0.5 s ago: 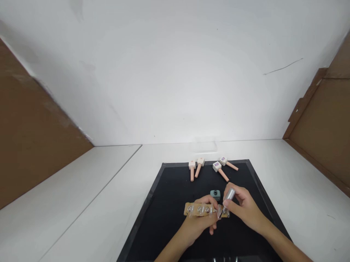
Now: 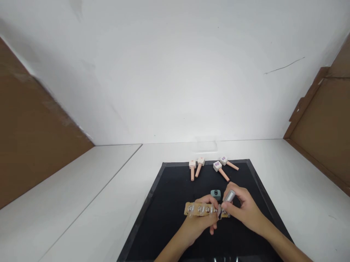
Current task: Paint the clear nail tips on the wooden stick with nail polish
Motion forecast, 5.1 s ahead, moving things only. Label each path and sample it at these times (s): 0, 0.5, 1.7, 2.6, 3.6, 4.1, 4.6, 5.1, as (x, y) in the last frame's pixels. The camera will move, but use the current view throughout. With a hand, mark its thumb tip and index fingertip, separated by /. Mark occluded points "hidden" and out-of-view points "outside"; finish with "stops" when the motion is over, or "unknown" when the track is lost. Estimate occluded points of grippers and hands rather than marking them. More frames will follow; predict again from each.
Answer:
nail polish brush with silver cap: (229, 198) (229, 199) (232, 201) (236, 196) (234, 196) (233, 200) (234, 200) (233, 196)
right hand: (219, 202)/(227, 208) (220, 202)/(227, 207) (226, 206)/(227, 211) (233, 199)/(230, 202) (231, 199)/(228, 201) (228, 205)/(227, 209) (230, 204)/(228, 208) (226, 196)/(228, 202)

